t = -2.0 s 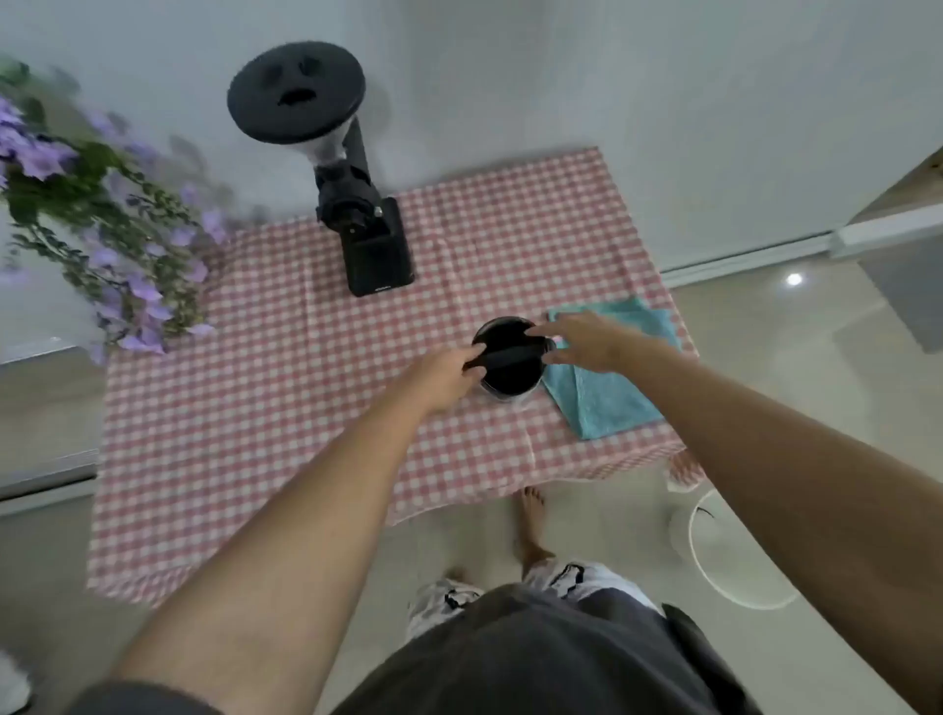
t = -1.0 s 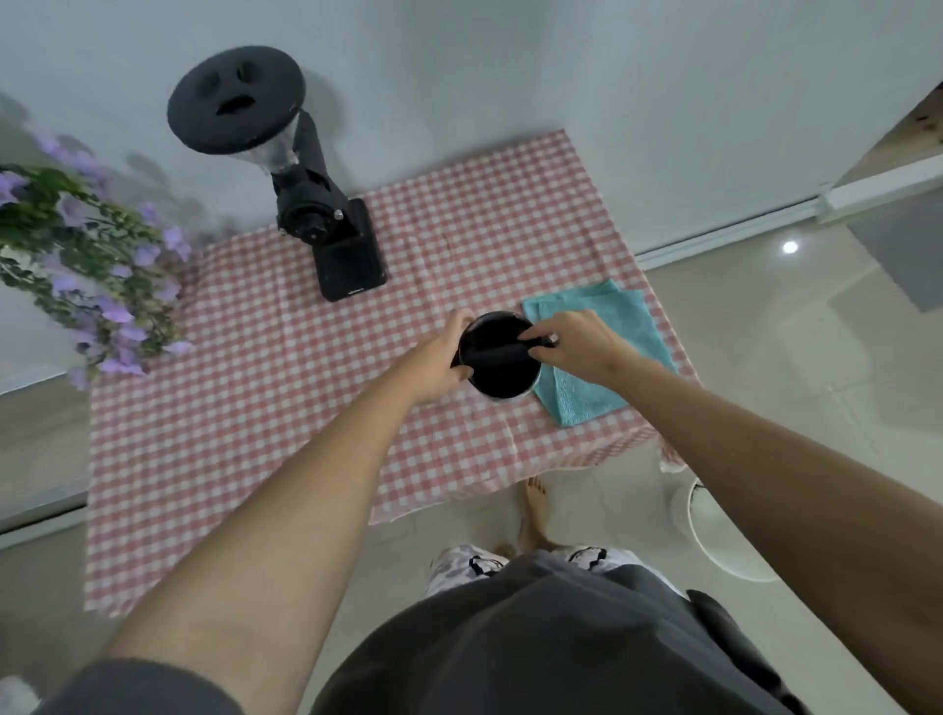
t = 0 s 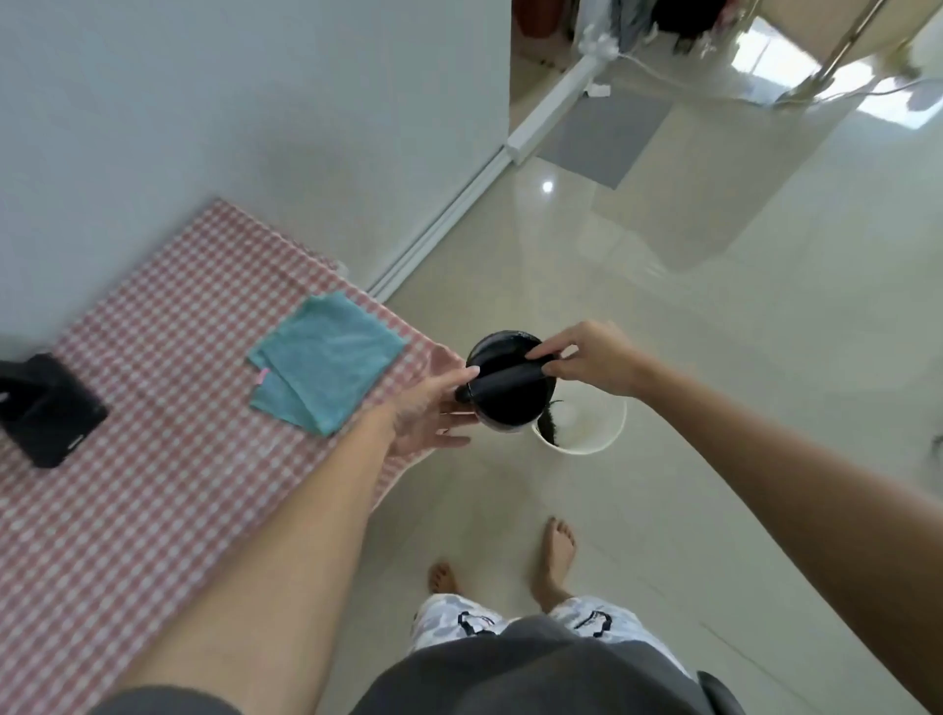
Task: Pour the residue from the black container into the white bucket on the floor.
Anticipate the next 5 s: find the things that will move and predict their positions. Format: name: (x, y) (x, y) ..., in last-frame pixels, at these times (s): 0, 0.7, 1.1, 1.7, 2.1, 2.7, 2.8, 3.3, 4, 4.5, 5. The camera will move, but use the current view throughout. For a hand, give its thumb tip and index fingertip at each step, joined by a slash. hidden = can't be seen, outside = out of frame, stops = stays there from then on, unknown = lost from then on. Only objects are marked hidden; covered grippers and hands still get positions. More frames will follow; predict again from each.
black container with crossbar: (510, 380) (592, 363) (568, 387) (569, 381) (571, 382) (574, 387) (575, 388) (577, 390) (581, 402) stops
left hand: (482, 374)/(489, 398) (576, 361)/(577, 373) (558, 387)/(554, 393) (570, 399)/(553, 375) (569, 409)/(555, 369) (566, 410)/(560, 370) (566, 409)/(560, 372) (565, 411)/(566, 374) (576, 400)/(570, 401) (577, 398)/(572, 409) (579, 409)/(580, 394)
right hand: (549, 373)/(528, 359) (619, 362)/(603, 352) (617, 407)/(612, 395) (612, 431)/(622, 403) (608, 432)/(623, 403) (608, 431)/(622, 401) (608, 431)/(622, 401) (609, 432)/(622, 402) (601, 428)/(609, 394) (595, 414)/(593, 405) (595, 406)/(592, 400)

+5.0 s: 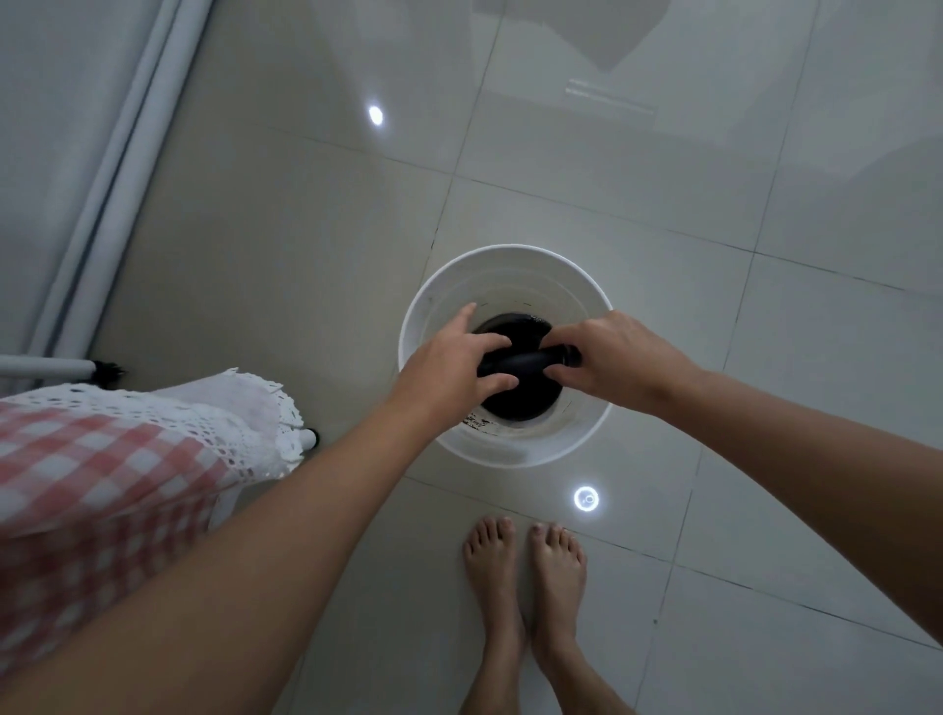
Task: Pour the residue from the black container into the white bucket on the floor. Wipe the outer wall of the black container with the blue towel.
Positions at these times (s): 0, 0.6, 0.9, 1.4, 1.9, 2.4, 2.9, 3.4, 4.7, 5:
black container with crossbar: (519, 367) (408, 406) hidden hidden hidden hidden hidden hidden hidden hidden
left hand: (514, 378)/(508, 334) (388, 410)/(380, 365) unknown
right hand: (549, 359)/(540, 343) (360, 329)/(320, 258) unknown

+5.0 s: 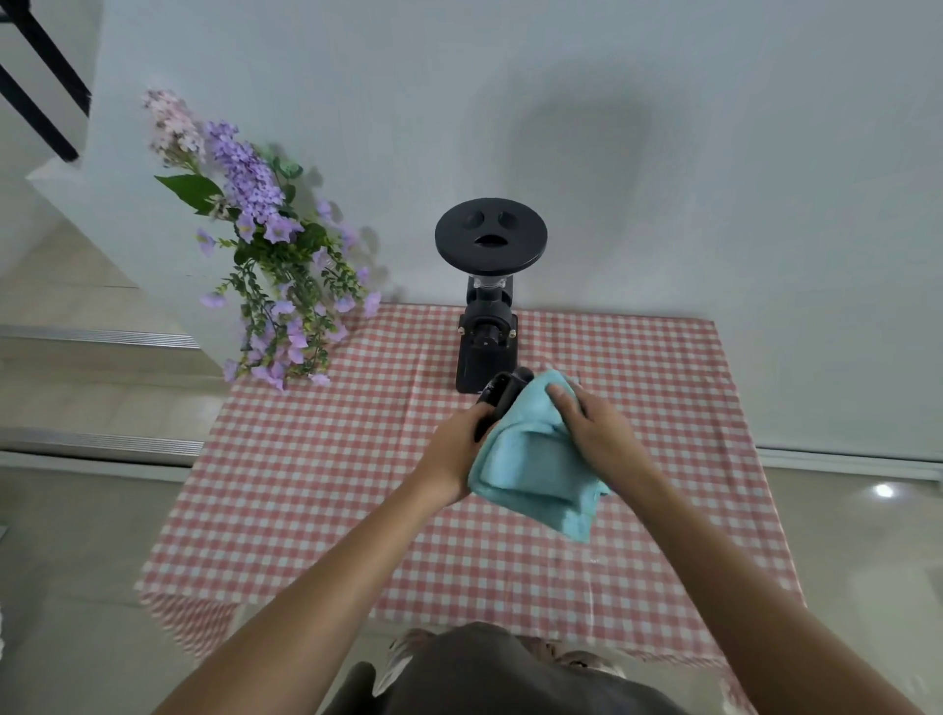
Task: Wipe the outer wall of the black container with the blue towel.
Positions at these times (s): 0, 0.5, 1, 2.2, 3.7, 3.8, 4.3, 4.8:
black container with crossbar: (505, 404) (507, 401) (514, 396) (509, 411) (495, 387) (494, 387) (486, 391) (480, 386)
blue towel: (539, 457) (539, 417) (565, 441) (551, 450) (519, 443) (515, 442) (518, 445) (505, 437)
left hand: (507, 423)/(505, 439) (491, 387)/(507, 404) (483, 380)/(500, 387) (500, 390)/(511, 388) (481, 361)/(462, 367) (492, 361)/(484, 371) (489, 381)/(497, 369) (485, 374)/(492, 359)
right hand: (550, 387)/(542, 383) (532, 456)/(555, 381) (567, 415)/(563, 356) (553, 376)/(530, 366) (516, 405)/(535, 351) (511, 408)/(530, 352) (537, 379)/(527, 339) (522, 375)/(518, 330)

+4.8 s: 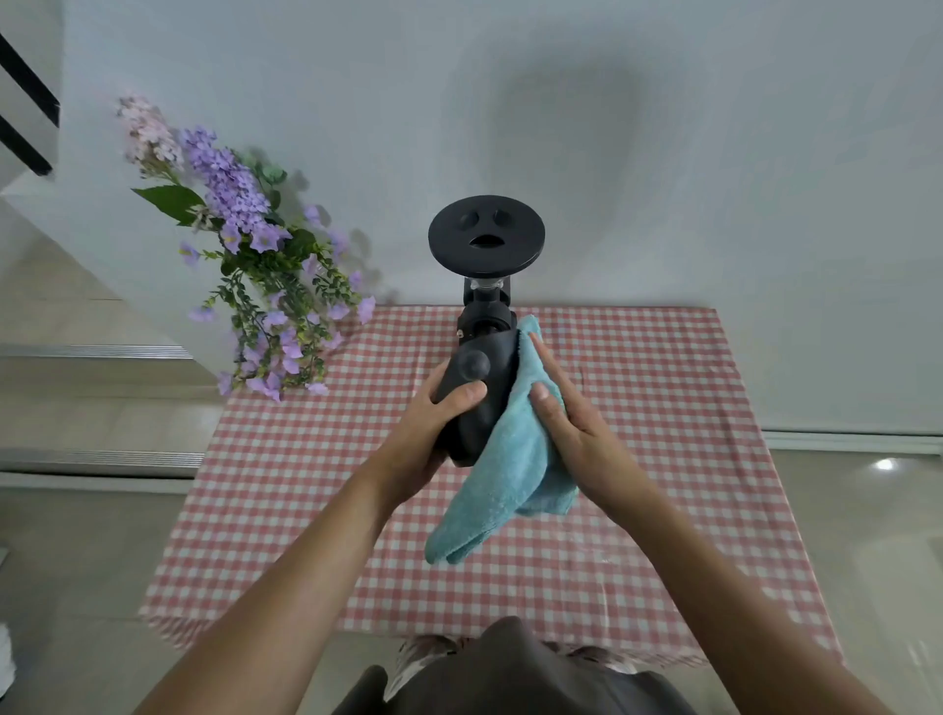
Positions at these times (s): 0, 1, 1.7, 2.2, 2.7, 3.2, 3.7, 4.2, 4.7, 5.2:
black container with crossbar: (483, 397) (489, 376) (492, 379) (497, 372) (502, 368) (523, 364) (506, 361) (491, 357) (505, 346) (524, 372)
blue towel: (513, 450) (517, 425) (527, 464) (540, 407) (538, 427) (542, 440) (541, 441) (529, 436) (542, 412) (573, 490)
left hand: (489, 385)/(495, 366) (501, 336)/(497, 344) (437, 351)/(487, 353) (513, 362)/(506, 357) (439, 340)/(507, 355) (476, 323)/(483, 305) (487, 335)/(522, 344) (463, 313)/(516, 336) (451, 336)/(500, 327) (510, 380)/(500, 338)
right hand: (528, 387)/(521, 338) (518, 410)/(533, 346) (565, 385)/(542, 358) (531, 389)/(560, 322) (553, 396)/(573, 342) (572, 387)/(584, 348) (582, 364)/(566, 324) (567, 392)/(554, 343) (563, 393)/(578, 331) (605, 378)/(571, 366)

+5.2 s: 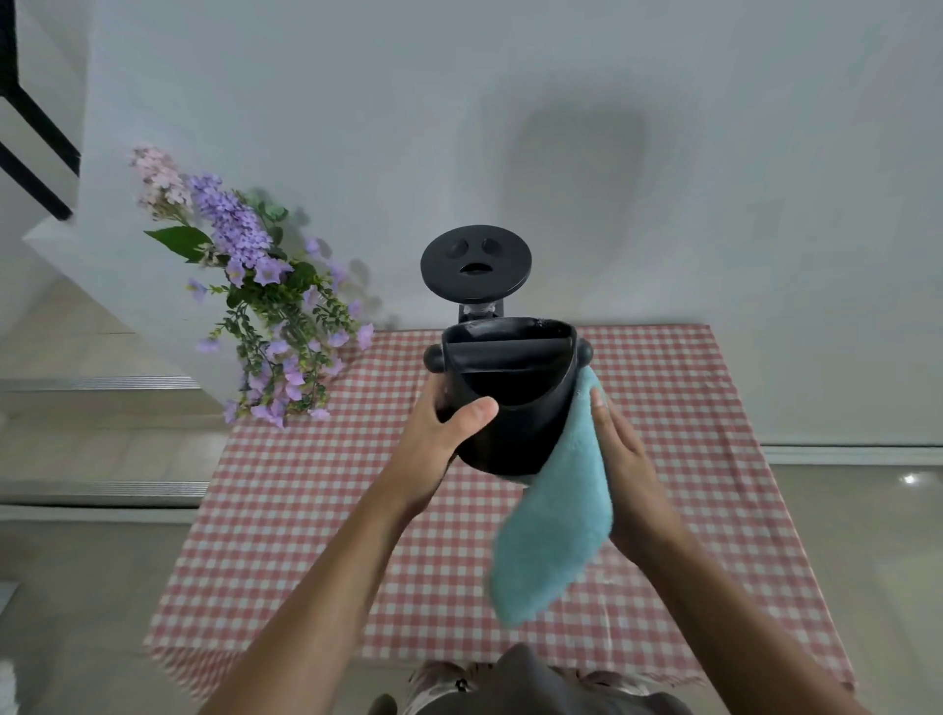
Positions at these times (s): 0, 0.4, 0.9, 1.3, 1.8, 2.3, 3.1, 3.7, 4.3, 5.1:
black container with crossbar: (508, 392) (503, 392) (511, 411) (508, 421) (506, 440) (534, 476) (514, 439) (506, 431) (478, 414) (514, 435)
blue towel: (557, 506) (544, 501) (567, 502) (609, 450) (634, 493) (617, 477) (575, 474) (663, 503) (570, 526) (557, 512)
left hand: (494, 400)/(486, 361) (535, 417)/(492, 364) (545, 449)/(479, 370) (524, 464)/(498, 362) (529, 496)/(499, 381) (550, 529)/(548, 406) (569, 489)/(510, 371) (518, 484)/(474, 370) (515, 451)/(461, 372) (518, 430)/(501, 392)
right hand: (584, 397)/(551, 386) (565, 417)/(548, 379) (583, 423)/(556, 408) (589, 414)/(574, 392) (543, 444)/(529, 449) (559, 445)/(540, 448) (514, 421)/(531, 374) (569, 441)/(595, 439) (542, 438)/(525, 398) (577, 407)/(539, 407)

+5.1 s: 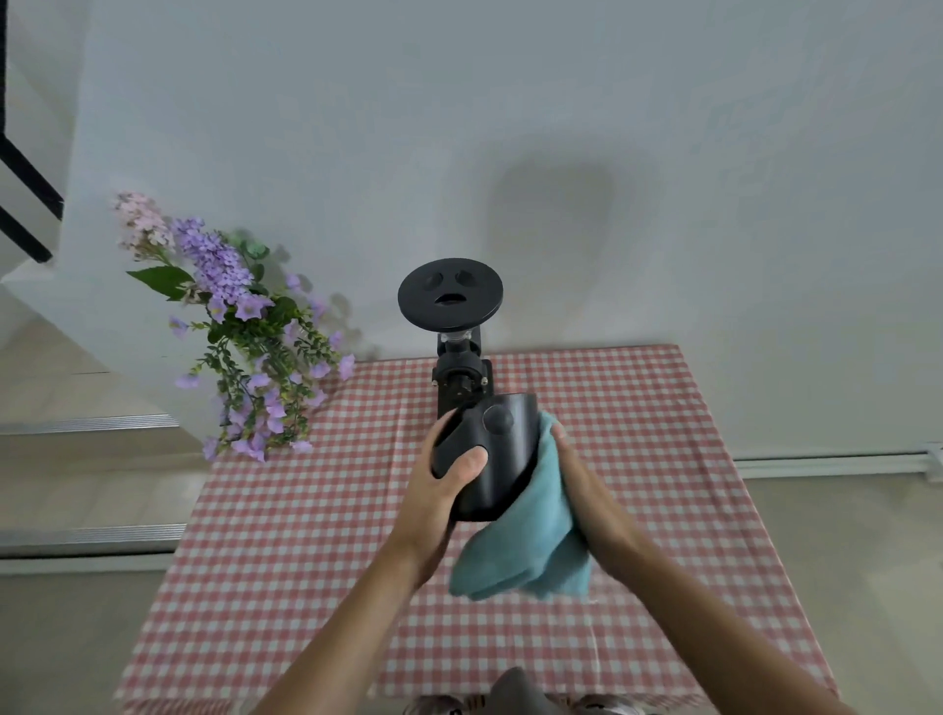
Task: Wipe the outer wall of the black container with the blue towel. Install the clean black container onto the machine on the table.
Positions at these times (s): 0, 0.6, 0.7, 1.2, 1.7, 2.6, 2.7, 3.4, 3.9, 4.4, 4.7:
black container with crossbar: (489, 456) (484, 429) (490, 425) (504, 420) (498, 439) (562, 492) (558, 494) (526, 515) (477, 474) (469, 454) (468, 459)
blue towel: (530, 528) (510, 531) (521, 542) (558, 523) (560, 520) (650, 538) (664, 524) (701, 534) stops
left hand: (492, 450)/(477, 415) (455, 416)/(487, 419) (448, 418)/(484, 413) (443, 405)/(485, 406) (464, 408)/(501, 411) (550, 461)/(552, 459) (547, 466)/(551, 465) (522, 499)/(509, 484) (477, 506)/(451, 427) (459, 487)/(444, 423) (458, 487)/(441, 431)
right hand: (546, 426)/(512, 428) (551, 430)/(514, 424) (552, 427)/(515, 421) (570, 421)/(528, 425) (569, 425)/(535, 419) (644, 480)/(640, 459) (661, 491)/(660, 472) (560, 537)/(555, 449) (490, 501)/(489, 432) (484, 480)/(490, 422) (479, 489)/(491, 431)

